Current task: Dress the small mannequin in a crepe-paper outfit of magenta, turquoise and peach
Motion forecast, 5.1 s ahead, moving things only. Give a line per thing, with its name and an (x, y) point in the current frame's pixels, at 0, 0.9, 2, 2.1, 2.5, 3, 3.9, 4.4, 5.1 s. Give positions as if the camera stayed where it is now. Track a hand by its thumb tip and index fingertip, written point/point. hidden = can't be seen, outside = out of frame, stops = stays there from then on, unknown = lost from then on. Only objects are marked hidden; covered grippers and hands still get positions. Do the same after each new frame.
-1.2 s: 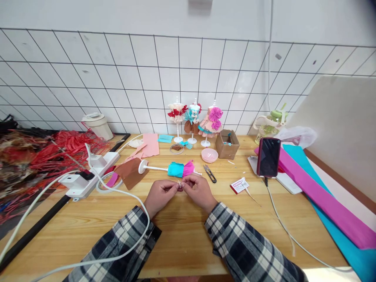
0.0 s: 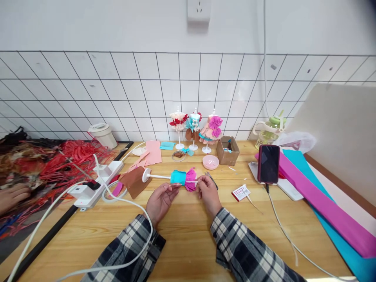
left hand: (169, 186)/(170, 191) (175, 188)/(175, 195) (181, 194)/(180, 203) (180, 192)/(181, 198) (176, 177)/(178, 173) (165, 172)/(166, 168) (173, 174)/(176, 172) stops
right hand: (198, 181)/(199, 182) (235, 151)/(232, 146) (188, 196)/(184, 197) (193, 196)/(189, 198) (191, 184)/(186, 184) (177, 170)/(174, 165) (179, 173)/(178, 171) (183, 173)/(183, 173) (186, 171)/(180, 169)

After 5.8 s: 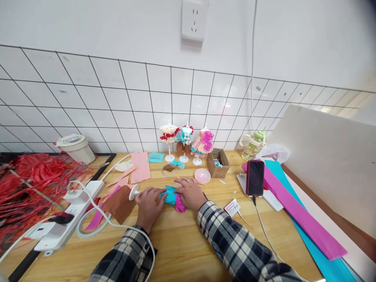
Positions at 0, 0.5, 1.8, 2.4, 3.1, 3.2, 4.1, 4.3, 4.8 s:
small white mannequin in turquoise and magenta dress: (170, 196) (169, 198) (170, 201) (170, 201) (170, 203) (169, 207) (172, 232) (172, 233) (174, 248)
left hand: (166, 196)/(166, 191) (165, 195)/(166, 189) (171, 200)/(172, 195) (171, 200)/(171, 192) (170, 205)/(170, 194) (171, 209)/(171, 196) (173, 240)/(174, 228) (173, 243)/(175, 233) (173, 254)/(175, 242)
right hand: (179, 195)/(174, 195) (177, 189)/(176, 187) (176, 192)/(175, 192) (175, 194)/(174, 194) (184, 205)/(189, 185) (185, 214)/(191, 189) (191, 228)/(180, 206) (184, 220)/(180, 198) (187, 247)/(183, 242)

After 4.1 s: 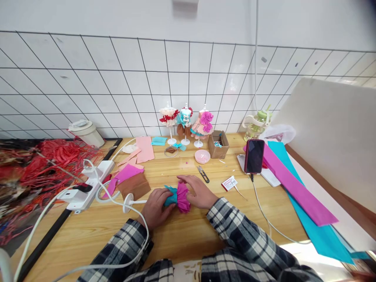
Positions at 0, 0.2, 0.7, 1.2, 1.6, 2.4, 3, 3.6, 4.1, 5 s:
small white mannequin in turquoise and magenta dress: (171, 197) (172, 199) (173, 208) (172, 210) (173, 211) (171, 210) (171, 208) (171, 209) (172, 208) (175, 205)
left hand: (173, 204)/(174, 196) (173, 206)/(174, 199) (173, 213)/(174, 205) (172, 214)/(174, 206) (172, 211)/(174, 209) (170, 211)/(174, 206) (165, 209)/(172, 204) (168, 214)/(173, 203) (173, 211)/(175, 198) (182, 203)/(183, 190)
right hand: (188, 195)/(178, 178) (181, 188)/(178, 171) (184, 209)/(181, 205) (179, 213)/(180, 211) (181, 210)/(181, 208) (183, 205)/(177, 205) (177, 216)/(175, 211) (180, 208)/(175, 206) (203, 190)/(200, 182) (199, 193)/(197, 194)

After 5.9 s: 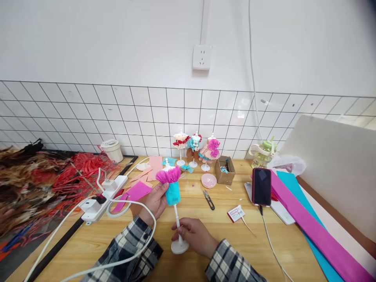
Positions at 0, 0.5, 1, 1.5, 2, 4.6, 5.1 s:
small white mannequin in turquoise and magenta dress: (173, 193) (175, 200) (184, 195) (186, 199) (189, 199) (185, 209) (182, 182)
left hand: (169, 184)/(171, 184) (172, 191)/(176, 185) (174, 190)/(181, 186) (182, 195)/(185, 187) (174, 191)/(182, 184) (175, 213)/(176, 196) (151, 205)/(152, 198)
right hand: (176, 229)/(171, 232) (178, 232)/(175, 239) (186, 226)/(181, 232) (187, 226)/(182, 228) (187, 227)/(189, 228) (187, 224)/(188, 226) (182, 197)/(183, 199)

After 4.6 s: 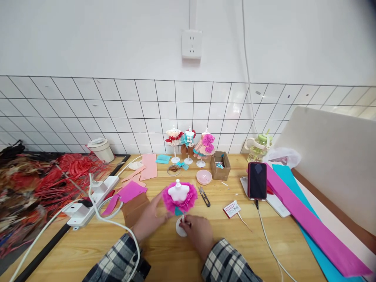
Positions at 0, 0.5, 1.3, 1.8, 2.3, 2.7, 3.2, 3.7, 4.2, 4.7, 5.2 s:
small white mannequin in turquoise and magenta dress: (179, 208) (175, 178) (177, 175) (177, 183) (178, 183) (170, 188) (170, 192) (168, 192) (166, 195) (188, 188) (190, 171)
brown crepe paper sheet: (135, 209) (135, 209) (135, 209) (135, 209) hidden hidden hidden hidden hidden (146, 201) (146, 201)
left hand: (168, 213)/(169, 195) (144, 205)/(145, 197) (144, 204)/(143, 193) (180, 189)/(175, 173) (183, 180)/(182, 169) (174, 177)/(176, 170) (172, 180)/(174, 173) (168, 175)/(173, 166) (164, 177)/(171, 175) (147, 202)/(147, 194) (144, 214)/(148, 210)
right hand: (182, 223)/(182, 224) (177, 195)/(177, 197) (184, 196)/(181, 192) (177, 207)/(173, 203) (175, 212)/(171, 209) (175, 222)/(177, 222) (174, 229)/(177, 230) (175, 229)/(177, 231) (173, 236)/(166, 231) (189, 208)/(181, 203) (190, 193)/(185, 188)

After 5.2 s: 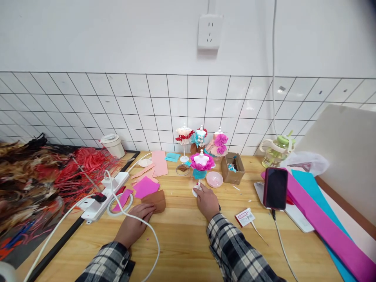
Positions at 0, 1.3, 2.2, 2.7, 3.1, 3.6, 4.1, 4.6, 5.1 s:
brown crepe paper sheet: (154, 201) (140, 181) (147, 190) stops
small magenta crepe paper sheet: (146, 186) (154, 186) (161, 207) (160, 205) (146, 212) (135, 208) stops
peach crepe paper square with folded edge: hidden hidden (184, 214) (186, 215) (197, 210) (197, 209) (195, 210) (192, 211) (191, 215)
peach crepe paper rectangle: hidden hidden (176, 227) (178, 236) (178, 236) (185, 233) (154, 208) (154, 208) hidden
irregular peach crepe paper scrap: hidden (163, 186) (163, 186) (163, 186) (163, 186) (163, 186) (163, 186) (168, 178) (167, 205)
left hand: (152, 214)/(157, 210) (154, 185)/(153, 185) (156, 200)/(159, 193) (147, 193)/(150, 189) (142, 194)/(142, 183) (180, 248)/(181, 238) (151, 195)/(150, 193) (155, 176)/(159, 180) (162, 191)/(169, 190)
right hand: (199, 196)/(194, 189) (198, 229)/(190, 229) (195, 219)/(193, 221) (197, 215)/(195, 216) (205, 208)/(202, 206) (205, 209)/(202, 207) (203, 210)/(201, 209) (201, 209)/(198, 206) (200, 211)/(197, 210)

